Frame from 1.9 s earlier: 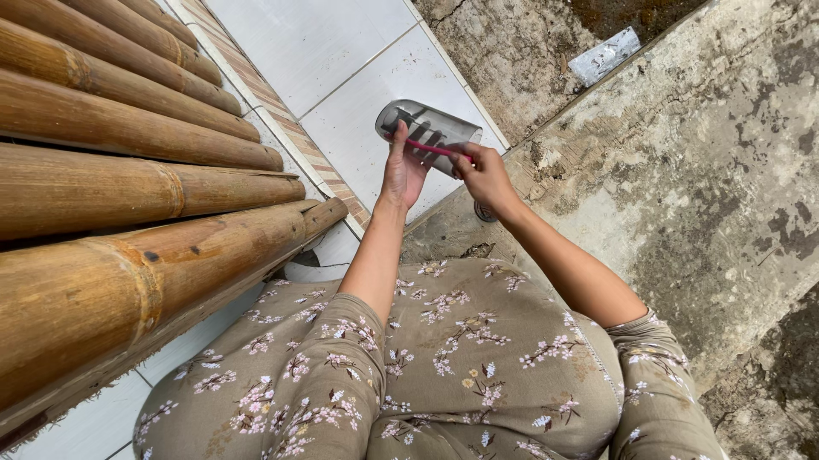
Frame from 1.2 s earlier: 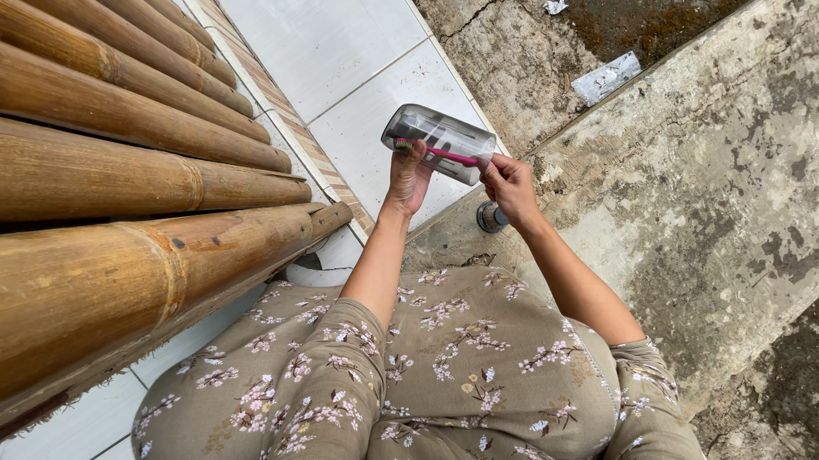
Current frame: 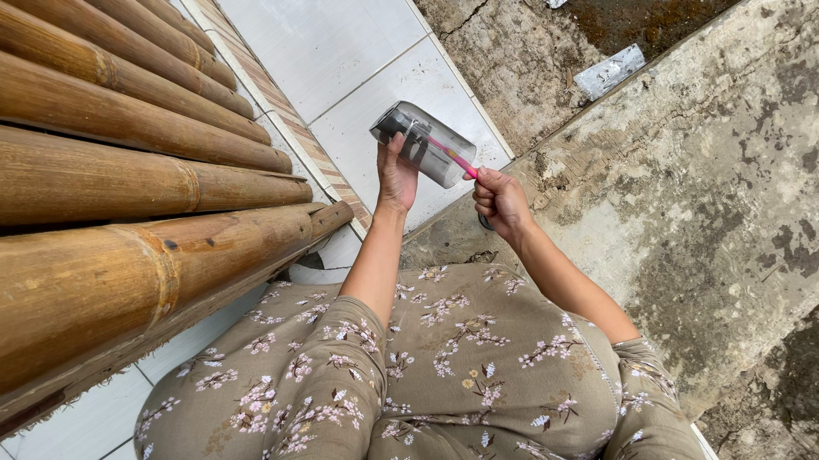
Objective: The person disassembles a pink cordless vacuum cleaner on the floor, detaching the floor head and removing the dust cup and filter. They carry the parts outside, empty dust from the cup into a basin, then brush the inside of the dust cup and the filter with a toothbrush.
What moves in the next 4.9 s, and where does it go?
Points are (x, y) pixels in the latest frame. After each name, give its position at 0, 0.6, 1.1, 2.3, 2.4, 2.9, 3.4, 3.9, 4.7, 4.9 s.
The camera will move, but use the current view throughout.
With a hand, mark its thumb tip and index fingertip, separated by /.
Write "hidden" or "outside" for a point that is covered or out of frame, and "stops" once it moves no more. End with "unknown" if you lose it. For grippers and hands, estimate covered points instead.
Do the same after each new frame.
clear gray plastic dust cup: (424, 142) (418, 143) (422, 140) (417, 142) (409, 140) (417, 138) (419, 141) (397, 135) (400, 132) (415, 137)
pink toothbrush: (453, 156) (448, 162) (448, 161) (447, 162) (471, 169) (476, 160) (451, 154) (477, 197) (496, 148) (428, 149)
left hand: (399, 138)/(400, 119) (389, 133)/(384, 116) (398, 127)/(391, 111) (391, 127)/(383, 114) (379, 122)/(378, 111) (393, 121)/(382, 110) (392, 124)/(387, 114) (366, 125)/(366, 108) (349, 131)/(369, 110) (367, 130)/(388, 114)
right hand: (480, 167)/(465, 177) (471, 176)/(458, 182) (474, 169)/(465, 165) (471, 172)/(463, 167) (488, 167)/(480, 162) (494, 162)/(487, 157) (474, 166)/(466, 165) (485, 189)/(483, 183) (527, 157)/(521, 159) (462, 161)/(455, 158)

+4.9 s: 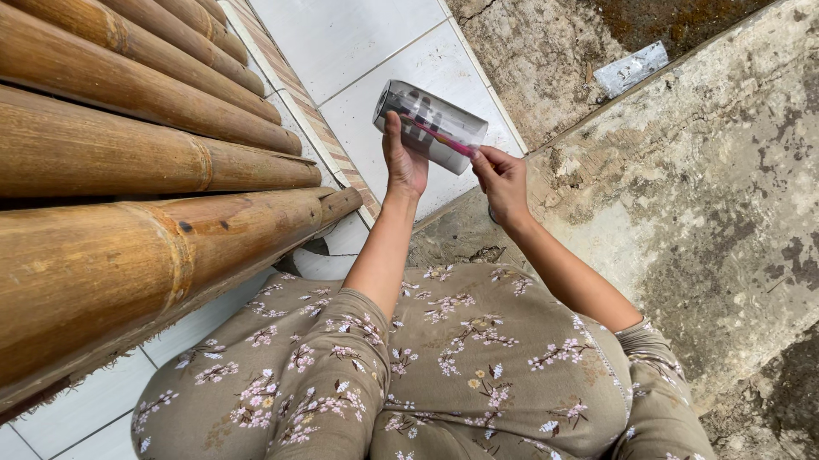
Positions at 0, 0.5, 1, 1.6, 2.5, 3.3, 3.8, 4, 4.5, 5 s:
clear gray plastic dust cup: (430, 125) (418, 128) (428, 125) (407, 119) (441, 128) (420, 120) (412, 116) (416, 113) (405, 111) (426, 106)
pink toothbrush: (443, 138) (477, 149) (473, 148) (475, 179) (449, 148) (499, 151) (487, 150) (470, 161) (488, 143) (469, 149)
left hand: (381, 115)/(403, 99) (379, 122)/(394, 102) (399, 116)/(401, 100) (395, 117)/(372, 97) (422, 136)/(422, 102) (393, 134)/(393, 99) (397, 118)/(384, 91) (398, 111)/(383, 87) (400, 103)/(372, 91) (436, 132)/(404, 79)
right hand: (477, 152)/(469, 149) (503, 156)/(495, 153) (497, 157)/(490, 155) (487, 186)/(481, 172) (485, 156)/(474, 155) (519, 157)/(512, 160) (517, 158)/(509, 154) (499, 166)/(492, 160) (510, 153)/(508, 147) (487, 160)/(483, 150)

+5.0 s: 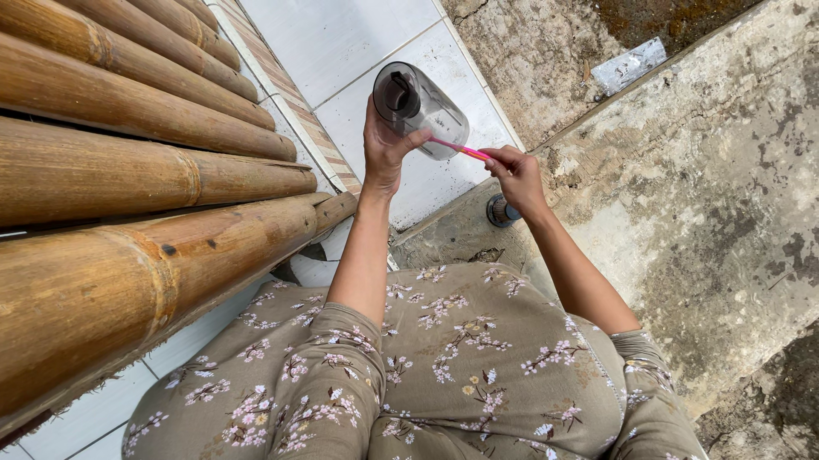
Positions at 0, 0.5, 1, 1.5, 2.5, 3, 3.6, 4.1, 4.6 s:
clear gray plastic dust cup: (421, 110) (449, 121) (436, 120) (425, 120) (413, 120) (422, 116) (412, 121) (413, 112) (406, 112)
pink toothbrush: (466, 151) (487, 124) (465, 129) (449, 146) (468, 150) (445, 143) (454, 144) (465, 157) (458, 179)
left hand: (431, 136)/(399, 82) (449, 158)/(413, 81) (420, 121)/(408, 101) (418, 111)/(397, 101) (411, 102)/(389, 97) (415, 108)/(396, 93) (379, 111)/(390, 91) (416, 102)/(383, 74) (383, 106)/(378, 74)
right hand: (485, 161)/(480, 151) (496, 134)/(493, 128) (490, 144)/(488, 141) (475, 160)/(471, 157) (492, 162)/(487, 167) (469, 163)/(465, 173) (473, 166)/(478, 177) (474, 172)/(482, 190) (471, 176)/(482, 200)

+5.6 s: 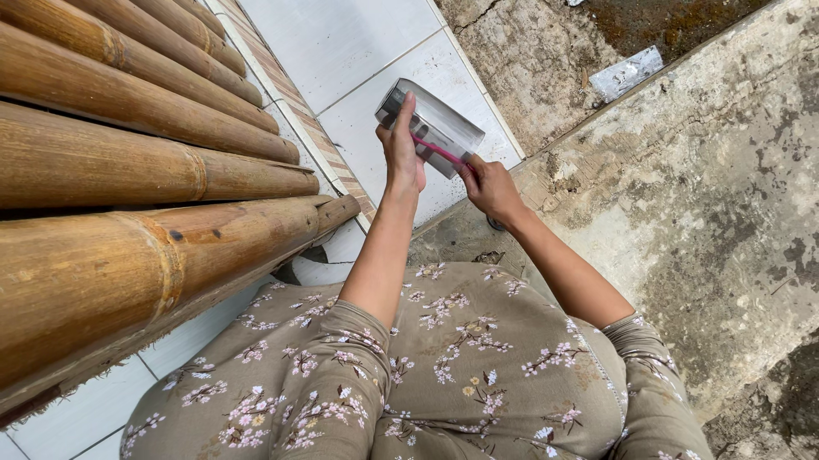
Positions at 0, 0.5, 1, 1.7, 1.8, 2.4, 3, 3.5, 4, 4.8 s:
clear gray plastic dust cup: (430, 126) (442, 133) (454, 128) (449, 132) (445, 131) (445, 127) (434, 125) (425, 123) (420, 122) (418, 114)
pink toothbrush: (443, 152) (446, 141) (469, 124) (448, 141) (444, 133) (454, 133) (472, 131) (464, 141) (456, 162) (459, 119)
left hand: (408, 97)/(395, 110) (425, 109)/(427, 115) (427, 125)/(441, 102) (396, 120)/(439, 107) (390, 125)/(436, 107) (406, 111)/(430, 108) (432, 107)/(402, 107) (428, 106)/(390, 104) (419, 103)/(384, 103) (405, 112)/(374, 91)
right hand: (461, 169)/(466, 171) (453, 161)/(463, 157) (490, 142)/(492, 159) (482, 162)/(479, 177) (479, 159)/(472, 175) (471, 148)/(483, 142) (489, 150)/(490, 164) (480, 158)/(483, 163) (476, 168)/(477, 169) (479, 138)/(480, 141)

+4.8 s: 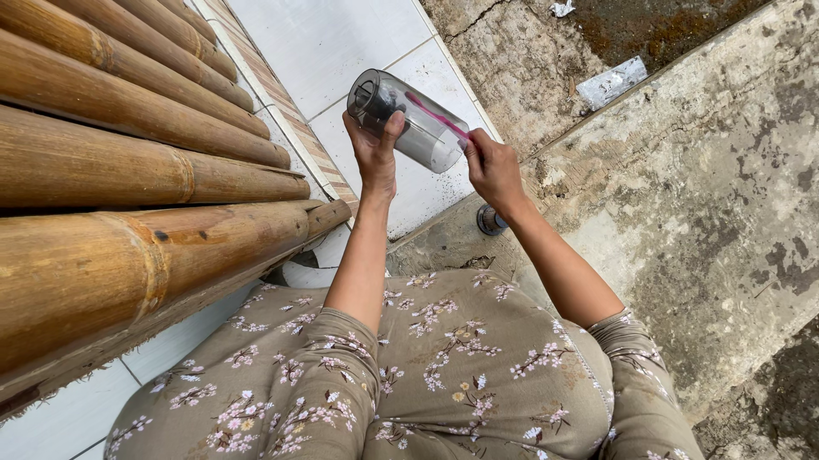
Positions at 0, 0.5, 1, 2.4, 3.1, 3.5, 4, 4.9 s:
clear gray plastic dust cup: (408, 120) (375, 107) (393, 123) (390, 123) (404, 134) (403, 131) (391, 120) (388, 119)
pink toothbrush: (449, 125) (468, 125) (477, 142) (464, 159) (425, 156) (436, 161) (447, 176) (469, 149)
left hand: (395, 118)/(365, 97) (343, 122)/(356, 93) (386, 132)/(369, 89) (373, 136)/(368, 85) (373, 157)/(389, 84) (377, 158)/(389, 83) (348, 129)/(383, 75) (370, 89)/(355, 98)
right hand: (469, 144)/(470, 147) (482, 139)/(477, 153) (492, 146)/(490, 157) (474, 161)/(474, 175) (450, 167)/(449, 182) (455, 167)/(452, 177) (458, 176)/(466, 192) (493, 156)/(491, 148)

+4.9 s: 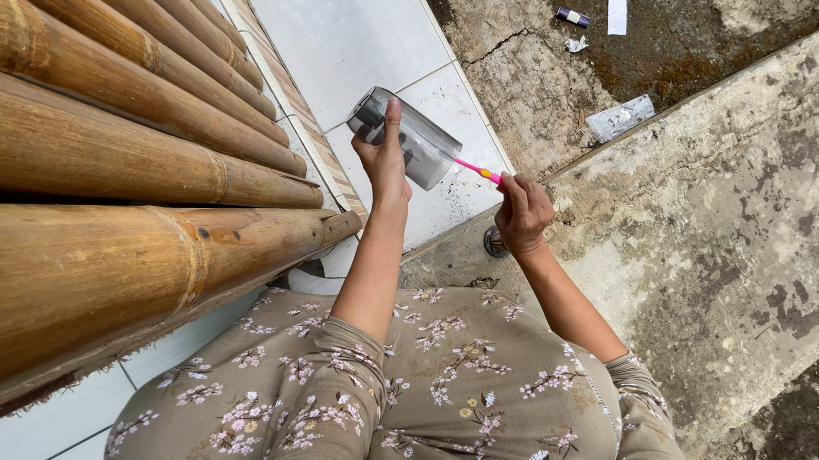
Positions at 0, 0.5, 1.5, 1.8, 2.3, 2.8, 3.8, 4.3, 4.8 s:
clear gray plastic dust cup: (406, 137) (407, 135) (411, 129) (410, 125) (431, 129) (444, 141) (448, 144) (457, 153) (449, 144)
pink toothbrush: (482, 171) (481, 165) (476, 159) (462, 183) (462, 165) (442, 169) (466, 160) (470, 159) (456, 156)
left hand: (392, 107)/(375, 115) (401, 107)/(372, 118) (400, 108)/(380, 98) (403, 111)/(381, 96) (413, 120)/(401, 95) (420, 124)/(426, 110) (399, 112)/(436, 115) (412, 114)/(445, 132) (420, 120)/(435, 120)
right hand: (505, 180)/(505, 172) (494, 176)/(492, 176) (497, 179)/(493, 184) (474, 196)/(484, 210) (477, 180)/(477, 186) (464, 183)/(458, 196) (482, 181)/(486, 176) (490, 178)/(495, 173) (475, 175)/(478, 165)

